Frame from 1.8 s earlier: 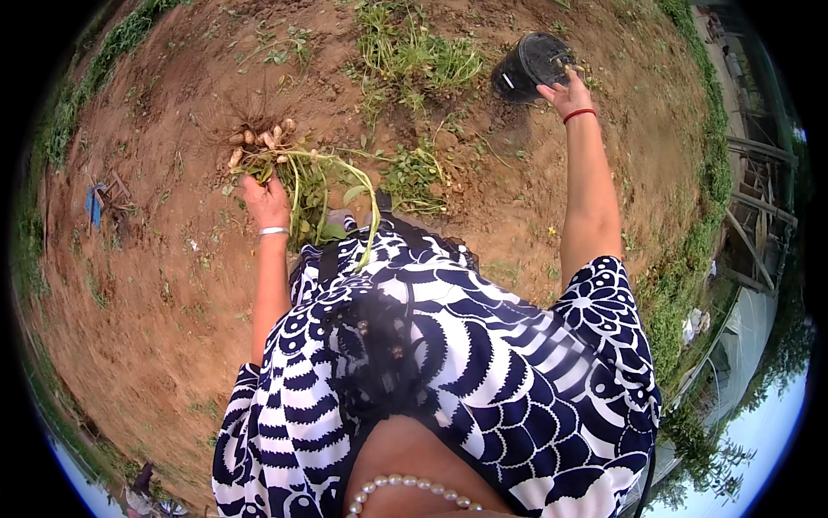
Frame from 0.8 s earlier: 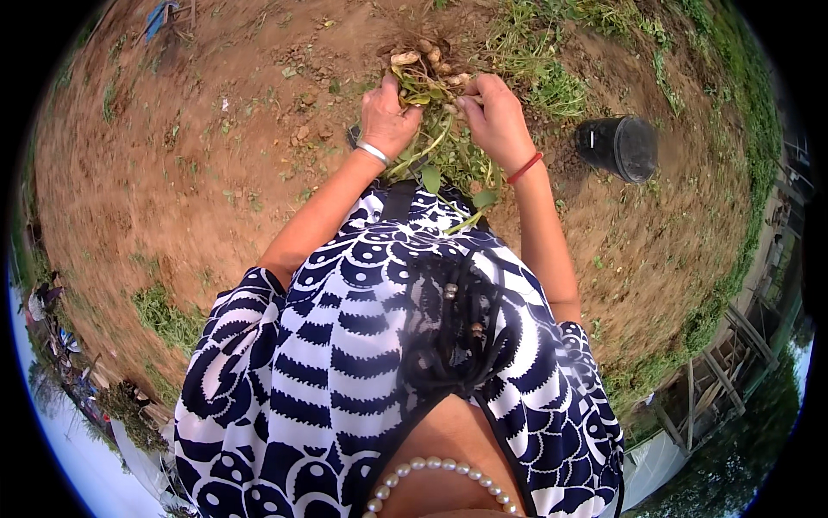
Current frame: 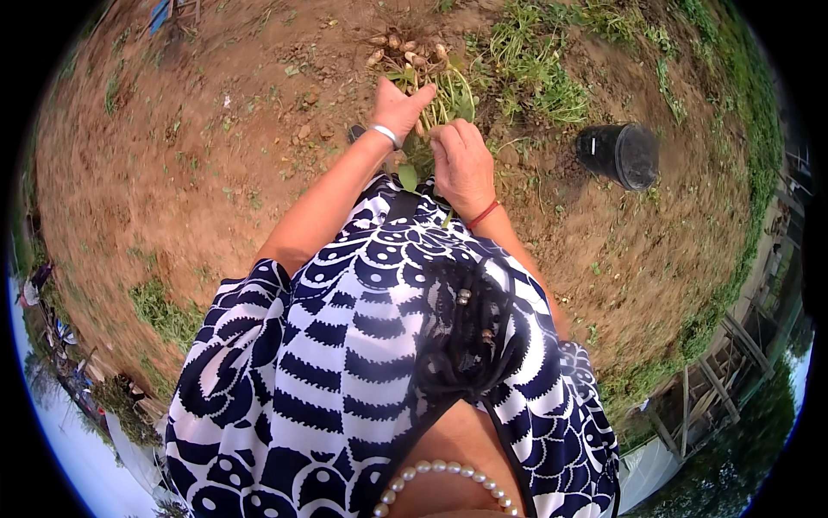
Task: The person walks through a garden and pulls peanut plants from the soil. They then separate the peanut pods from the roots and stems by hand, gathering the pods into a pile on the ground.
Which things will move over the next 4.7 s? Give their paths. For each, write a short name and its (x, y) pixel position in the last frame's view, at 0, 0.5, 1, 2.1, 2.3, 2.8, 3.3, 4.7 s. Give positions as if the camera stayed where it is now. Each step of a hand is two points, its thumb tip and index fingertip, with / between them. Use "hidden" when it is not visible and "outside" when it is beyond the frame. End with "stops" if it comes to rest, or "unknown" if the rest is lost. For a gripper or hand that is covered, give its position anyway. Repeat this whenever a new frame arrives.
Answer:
uprooted peanut plant: (427, 84) (439, 94) (447, 104) (427, 81) (423, 79) (419, 72) (407, 78) (410, 88)
left hand: (432, 88)/(413, 84) (440, 94)/(403, 79) (444, 106)/(438, 86) (439, 95)/(438, 81) (434, 95)/(437, 85) (417, 78)/(415, 59) (407, 82)/(404, 59) (422, 98)/(418, 84)
right hand: (439, 144)/(437, 135) (420, 203)/(411, 194) (480, 106)/(484, 95) (450, 88)/(448, 74) (438, 92)/(442, 84) (470, 146)/(468, 137) (423, 102)/(441, 93) (440, 69)/(444, 63)

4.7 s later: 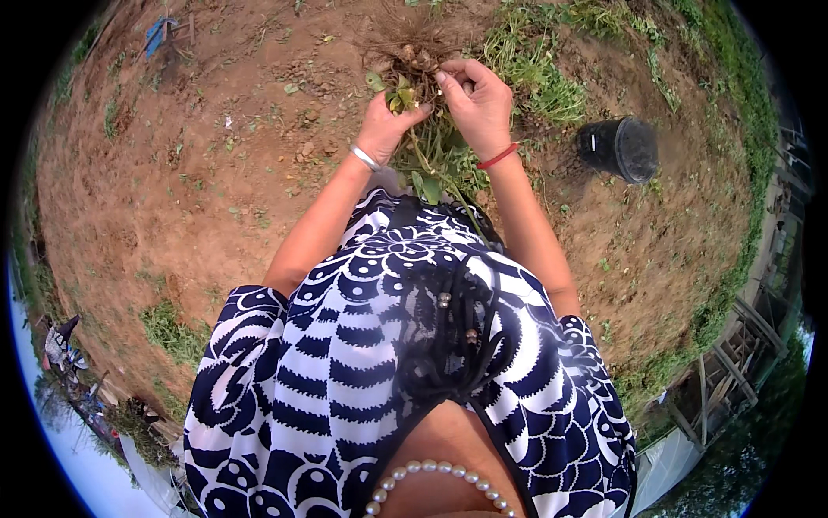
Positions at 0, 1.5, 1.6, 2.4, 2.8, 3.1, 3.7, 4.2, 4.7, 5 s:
uprooted peanut plant: (417, 98) (403, 105) (401, 102) (409, 116) (407, 119) (413, 123) stops
handful of peanut pods: hidden (401, 171) (418, 177) (447, 147) (462, 132) (473, 120) hidden hidden hidden hidden
left hand: (429, 108)/(423, 94) (403, 90)/(394, 104) (396, 85)/(392, 96) (411, 112)/(412, 101) (406, 117)/(410, 113) (405, 117)/(406, 114) (417, 131)/(418, 119) (412, 125)/(412, 118) (415, 126)/(417, 116) (417, 125)/(418, 114)
right hand: (445, 78)/(447, 72) (419, 170)/(428, 178) (421, 187)/(428, 192) (420, 92)/(425, 85) (418, 107)/(418, 91) (466, 98)/(459, 92) (402, 107)/(436, 96) (436, 105)/(438, 96) (426, 108)/(438, 97) (433, 107)/(436, 92)

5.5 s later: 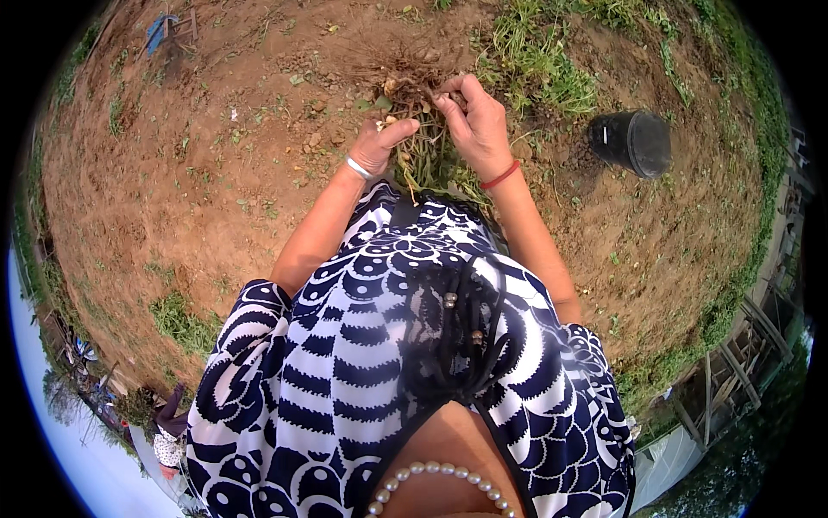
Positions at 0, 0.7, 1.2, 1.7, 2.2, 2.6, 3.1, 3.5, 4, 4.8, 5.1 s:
uprooted peanut plant: (419, 122) (421, 126) (424, 125) (409, 109) (441, 104) (461, 111) (442, 110) (431, 108) (428, 107) (405, 95) (403, 98)
left hand: (411, 125)/(415, 117) (408, 120)/(421, 113) (403, 117)/(422, 112) (376, 100)/(385, 99) (427, 96)/(418, 94) (472, 109)/(439, 112) (459, 124)/(447, 108) (445, 124)/(425, 111) (452, 130)/(431, 115) (442, 130)/(433, 111) (440, 137)/(440, 106)
right hand: (439, 100)/(450, 94) (445, 110)/(451, 101) (472, 101)/(466, 110) (597, 168)/(589, 163) (608, 165)/(609, 167) (490, 115)/(491, 104) (470, 96)/(487, 89) (489, 114)/(482, 105) (466, 91)/(472, 71) (471, 98)/(470, 86) (468, 116)/(471, 103)

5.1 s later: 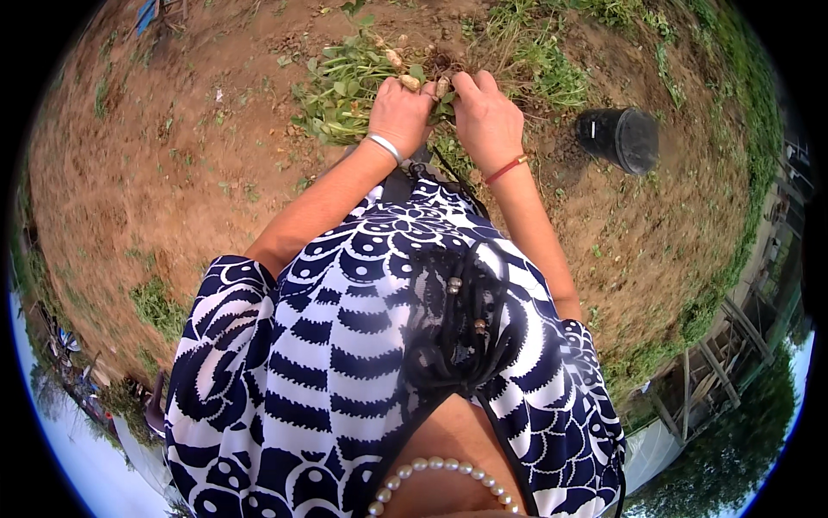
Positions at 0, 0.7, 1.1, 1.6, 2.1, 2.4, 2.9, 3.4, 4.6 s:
uprooted peanut plant: (393, 80) (392, 79) (387, 86) (387, 90) (394, 92) (404, 98) (418, 104) (386, 88) (395, 88)
handful of peanut pods: hidden (436, 156) (443, 144) (451, 133) (458, 123) (462, 128) (414, 142) (580, 166) hidden
left hand: (428, 121)/(430, 89) (419, 110)/(419, 89) (411, 116)/(418, 94) (410, 119)/(419, 98) (412, 126)/(412, 100) (424, 119)/(409, 98) (415, 83)/(400, 108) (395, 75)/(372, 90) (422, 127)/(428, 122)
right hand: (459, 100)/(462, 87) (446, 152)/(428, 146) (469, 118)/(466, 112) (458, 121)/(455, 112) (449, 131)/(460, 125) (456, 134)/(468, 128) (413, 153)/(423, 148) (593, 153)/(585, 149) (436, 111)/(446, 105)

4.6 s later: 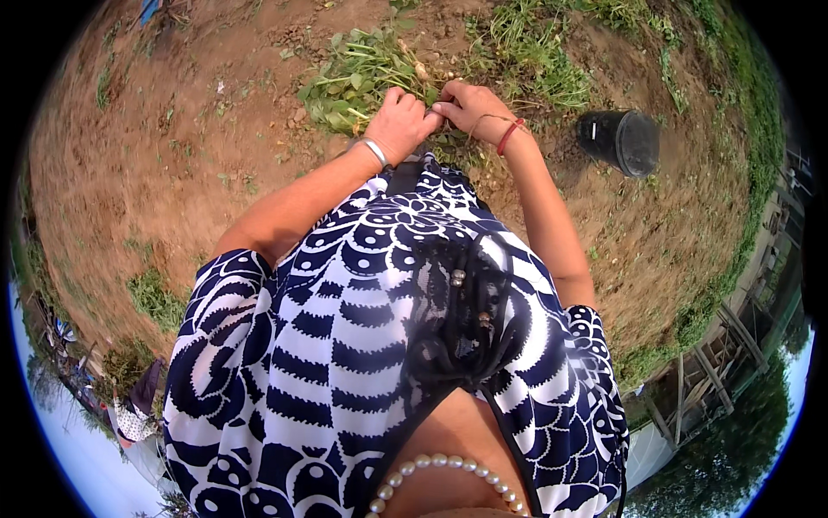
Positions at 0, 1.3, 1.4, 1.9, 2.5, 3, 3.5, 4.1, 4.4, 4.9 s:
uprooted peanut plant: (396, 83) (399, 92) (403, 93) (403, 91) (406, 89) (420, 88) (451, 74) (439, 74) (440, 66) (433, 60)
left hand: (422, 123)/(428, 118) (421, 120)/(426, 117) (423, 122)/(430, 120) (422, 125)/(430, 124) (423, 122)/(431, 122) (430, 128)/(436, 127) (446, 132)/(450, 134) (443, 127)/(445, 128) (437, 120)/(440, 121) (435, 113)/(435, 117)
right hand: (436, 108)/(446, 102) (520, 100)/(515, 96) (492, 99)/(491, 98) (456, 122)/(474, 129) (470, 131)/(468, 116) (482, 140)/(474, 129) (481, 131)/(492, 132) (480, 113)/(489, 121) (548, 108)/(541, 131) (488, 77)/(482, 55)

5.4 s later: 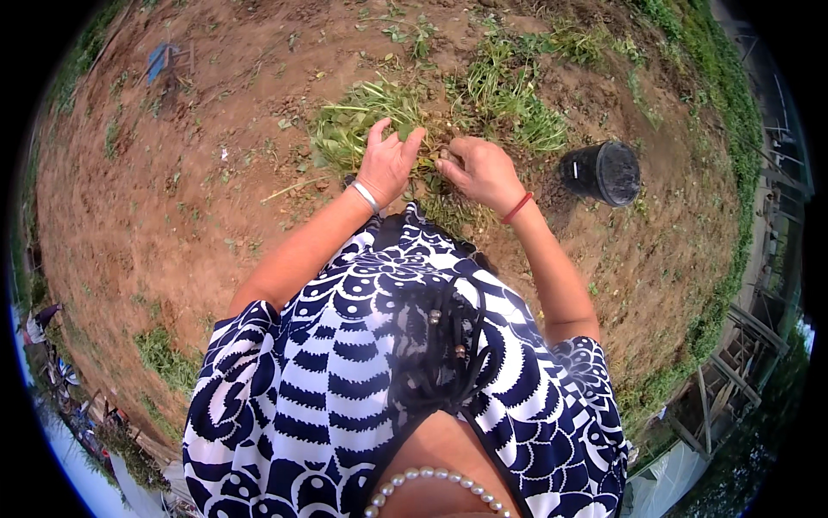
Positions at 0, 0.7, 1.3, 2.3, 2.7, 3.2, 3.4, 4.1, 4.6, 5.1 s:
uprooted peanut plant: (395, 137) (387, 154) (418, 135) (436, 105) (425, 111) (421, 114) (414, 117) (411, 124) (400, 136) (399, 139)
left hand: (410, 156)/(429, 136) (407, 153)/(405, 149) (433, 148)/(422, 130) (391, 108)/(410, 111) (420, 107)/(428, 107) (406, 100)/(422, 101) (402, 100)/(416, 100) (395, 109)/(393, 117) (393, 123)/(399, 126) (405, 138)/(405, 126)
right hand: (441, 165)/(461, 163) (406, 203)/(413, 215) (660, 199)/(648, 201) (450, 147)/(458, 117) (431, 159)/(435, 123) (437, 155)/(439, 137) (430, 157)/(436, 143) (390, 193)/(396, 193) (403, 152)/(418, 137) (413, 142)/(425, 143)

